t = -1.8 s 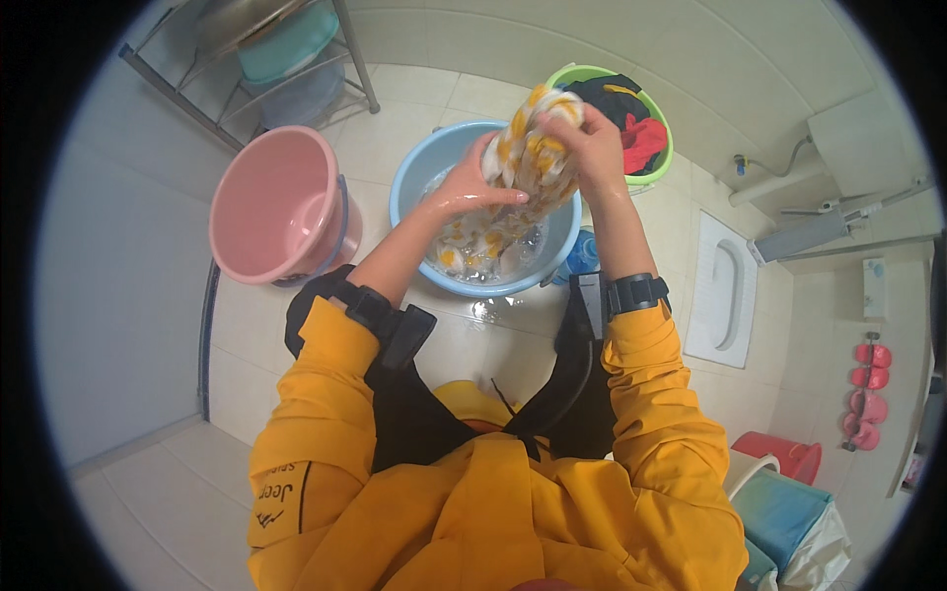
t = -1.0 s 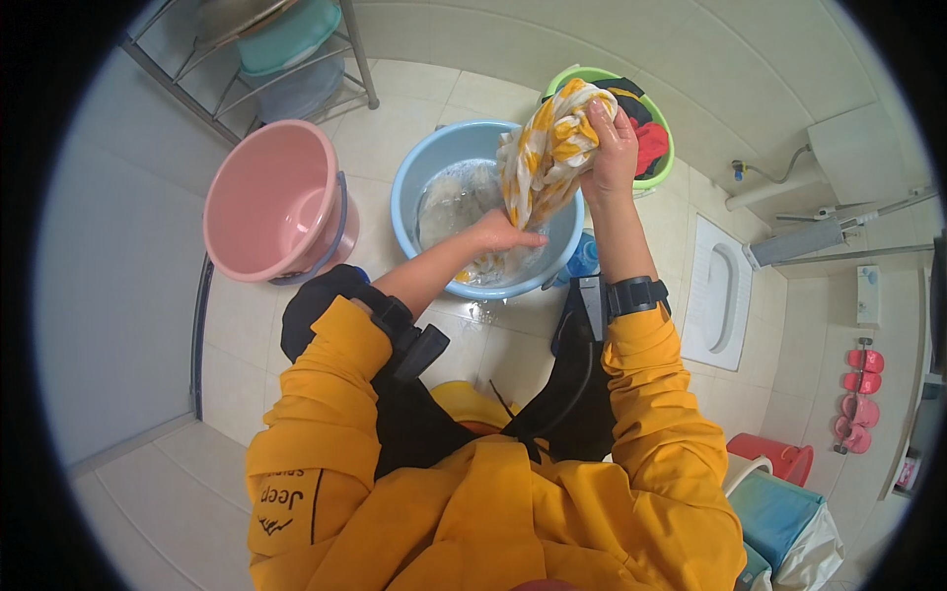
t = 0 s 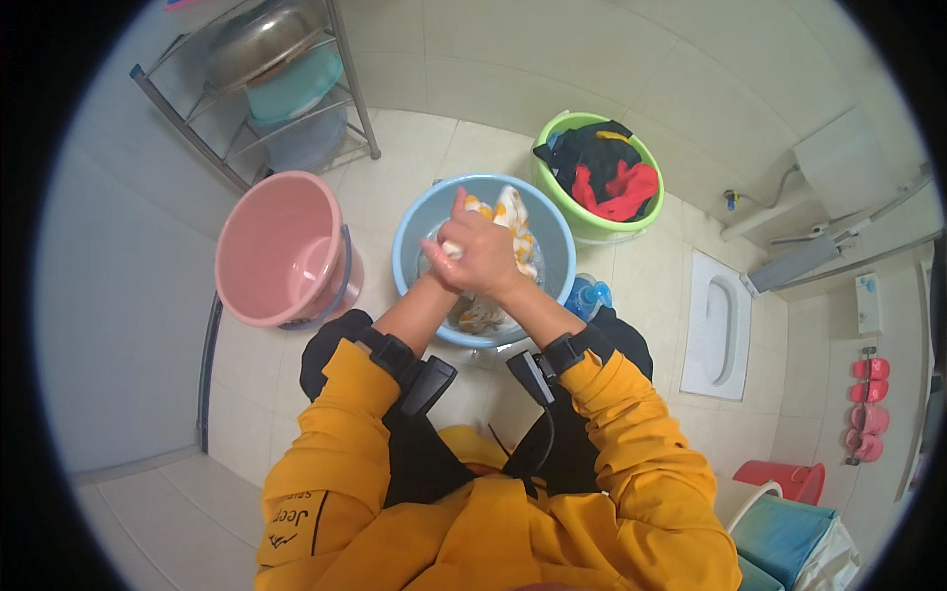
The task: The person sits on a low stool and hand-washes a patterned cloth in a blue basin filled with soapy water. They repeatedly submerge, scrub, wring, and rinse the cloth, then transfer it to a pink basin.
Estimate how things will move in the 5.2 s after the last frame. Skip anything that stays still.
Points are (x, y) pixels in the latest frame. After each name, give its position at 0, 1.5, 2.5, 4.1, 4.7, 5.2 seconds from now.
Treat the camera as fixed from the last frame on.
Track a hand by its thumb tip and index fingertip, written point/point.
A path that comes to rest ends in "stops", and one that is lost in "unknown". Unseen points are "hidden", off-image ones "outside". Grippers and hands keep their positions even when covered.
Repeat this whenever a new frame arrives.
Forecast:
white cloth with yellow spots: (496, 236) (493, 225) (520, 201) (473, 233) (471, 274) (465, 280)
left hand: (460, 198)/(484, 196) (474, 232)/(478, 215) (467, 191)/(482, 176) (462, 199)/(475, 178) (452, 213)/(451, 204) (454, 244)/(453, 224)
right hand: (465, 211)/(468, 210) (521, 225)/(513, 199) (558, 182)/(558, 148) (509, 199)/(509, 171) (492, 250)/(502, 231) (489, 261)/(491, 251)

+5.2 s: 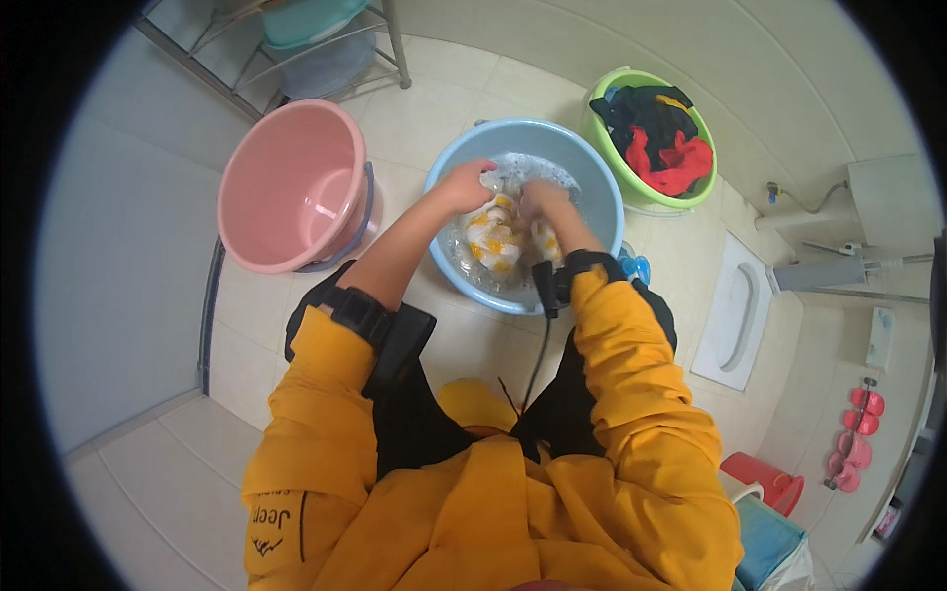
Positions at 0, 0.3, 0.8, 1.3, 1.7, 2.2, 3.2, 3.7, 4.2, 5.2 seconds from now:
white cloth with yellow spots: (497, 232) (577, 175) (524, 195) (544, 193) (565, 198) (521, 187) (526, 119) (486, 214) (536, 180) (550, 154)
left hand: (492, 194)/(492, 171) (524, 216)/(532, 179) (510, 147)/(531, 146) (534, 137)/(552, 152) (545, 210)/(547, 163) (511, 126)/(529, 126) (460, 65)/(495, 70) (492, 163)/(485, 140) (538, 222)/(541, 161) (495, 97)/(525, 84)
right hand: (525, 214)/(528, 203) (629, 165)/(625, 125) (500, 165)/(505, 164) (578, 128)/(587, 121) (569, 163)/(569, 149) (511, 179)/(515, 157) (548, 182)/(550, 162) (505, 215)/(508, 211) (555, 156)/(557, 132) (576, 158)/(543, 154)

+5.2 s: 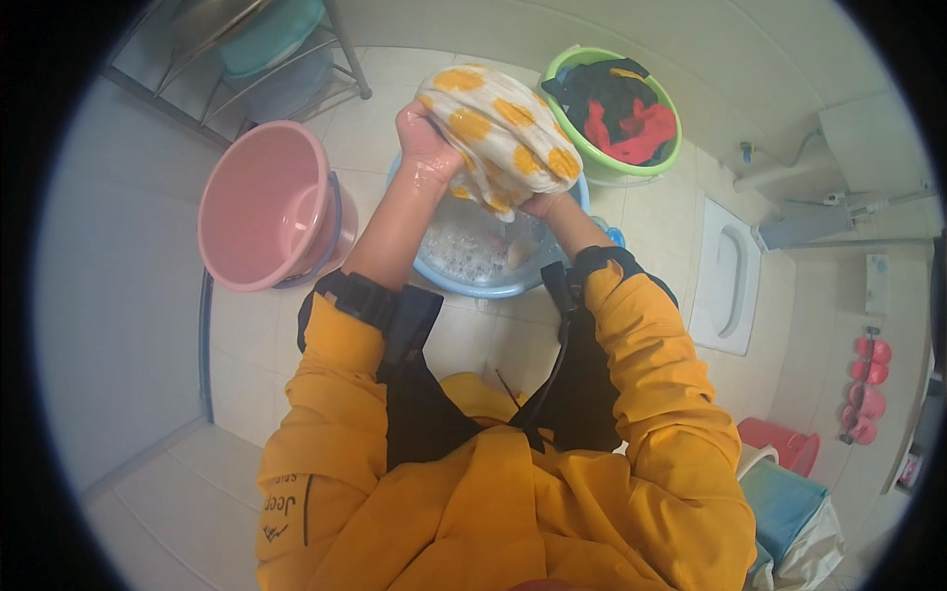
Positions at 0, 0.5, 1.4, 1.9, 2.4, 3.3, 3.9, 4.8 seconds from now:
white cloth with yellow spots: (497, 136) (486, 153) (515, 138) (508, 128) (483, 147) (274, 152) (284, 252) (284, 252)
left hand: (435, 90)/(464, 73) (461, 89)/(469, 91) (517, 135)/(498, 84) (453, 100)/(452, 97) (466, 139)/(492, 136) (242, 155)/(251, 158) (403, 196)/(403, 175) (502, 188)/(501, 185)
right hand: (531, 138)/(498, 139) (496, 184)/(474, 160) (548, 129)/(529, 139) (544, 107)/(540, 97) (482, 164)/(489, 144) (454, 219)/(461, 192) (465, 226)/(471, 216) (506, 167)/(515, 166)

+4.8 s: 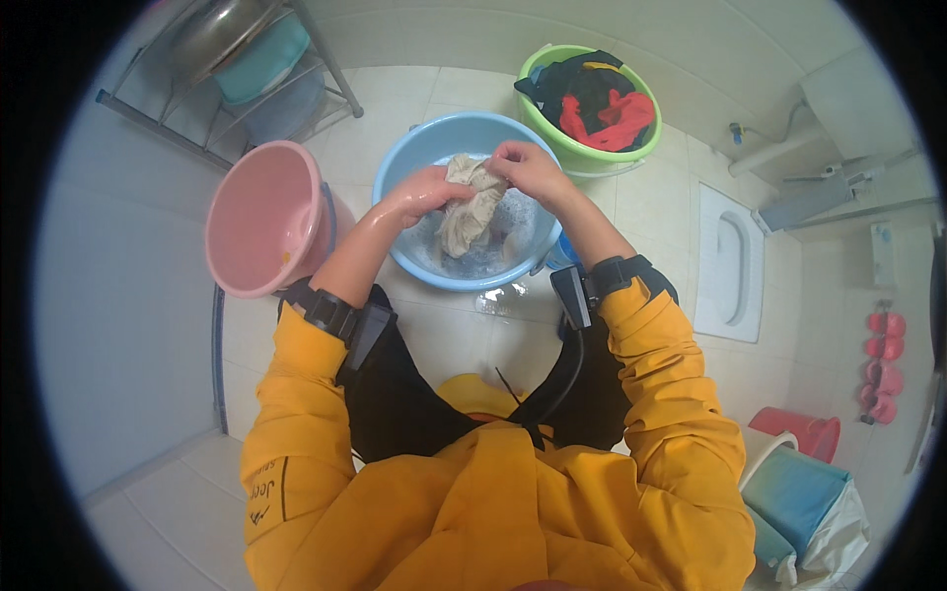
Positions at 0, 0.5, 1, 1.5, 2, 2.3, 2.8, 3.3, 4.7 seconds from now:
beige garment: (471, 204) (475, 177) (478, 166) (479, 177) (477, 177) (481, 184) (476, 179) stops
left hand: (476, 183)/(478, 182) (438, 140)/(445, 150) (442, 136)/(445, 136) (445, 140)/(457, 144) (442, 142)/(454, 140) (467, 169)/(469, 163) (462, 162)/(460, 155) (456, 164)/(453, 158) (470, 170)/(467, 157)
right hand: (481, 164)/(491, 162) (492, 153)/(504, 152) (507, 121)/(490, 123) (494, 146)/(493, 148) (496, 152)/(488, 150) (497, 147)/(497, 150) (491, 148)/(480, 141) (484, 152)/(473, 146) (489, 148)/(485, 140)

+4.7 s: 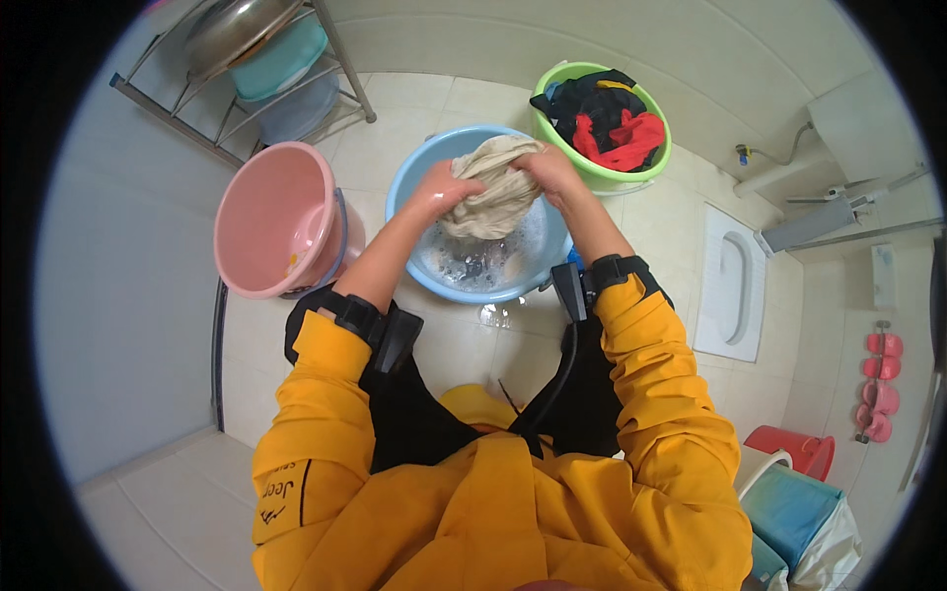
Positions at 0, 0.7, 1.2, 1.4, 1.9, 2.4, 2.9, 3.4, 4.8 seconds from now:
left hand: (484, 184)/(481, 170) (465, 162)/(462, 154) (474, 163)/(470, 152) (481, 163)/(487, 151) (474, 161)/(475, 150) (473, 163)/(475, 150) (485, 175)/(484, 154) (480, 170)/(496, 157) (487, 182)/(504, 168)
right hand: (504, 163)/(500, 154) (497, 182)/(497, 174) (497, 173)/(495, 159) (516, 164)/(527, 153) (507, 171)/(510, 157) (505, 175)/(497, 163) (514, 162)/(497, 144) (505, 158)/(496, 149) (499, 158)/(492, 149)

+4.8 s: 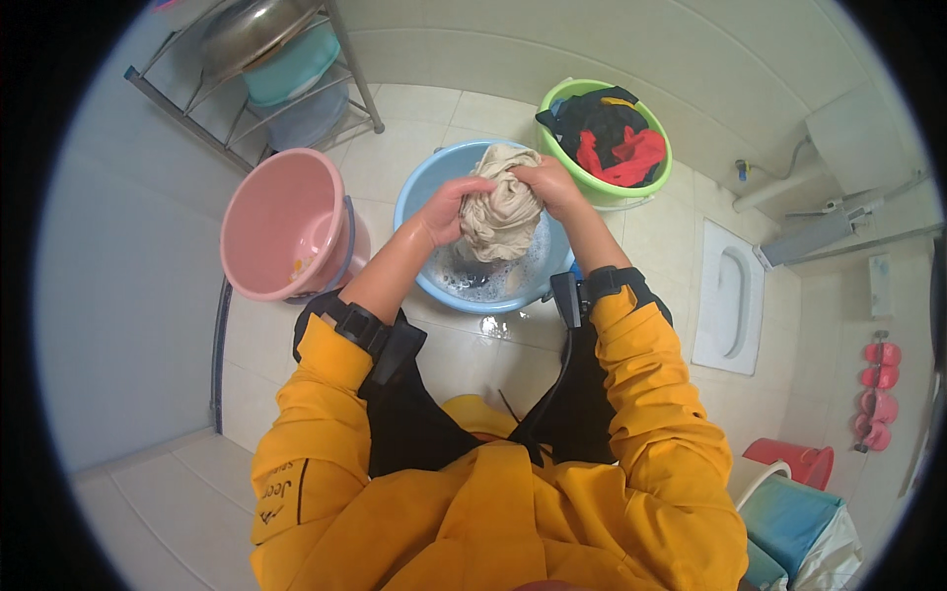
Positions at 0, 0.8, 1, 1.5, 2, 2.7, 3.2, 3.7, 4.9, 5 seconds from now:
beige garment: (502, 204) (519, 207) (497, 199) (489, 202) (458, 209) (527, 183) (544, 199) (483, 208) stops
left hand: (495, 194)/(511, 181) (504, 212)/(519, 190) (491, 189)/(507, 172) (469, 166)/(498, 175) (421, 152)/(452, 167) (444, 152)/(435, 168) (509, 200)/(515, 214) (412, 140)/(428, 141) (463, 155)/(468, 158) (470, 164)/(474, 170)
right hand: (507, 172)/(500, 163) (527, 184)/(514, 168) (511, 179)/(517, 161) (549, 147)/(552, 157) (566, 167)/(572, 161) (594, 131)/(572, 122) (564, 144)/(549, 145) (537, 206)/(544, 211) (515, 203)/(518, 188) (512, 206)/(522, 196)

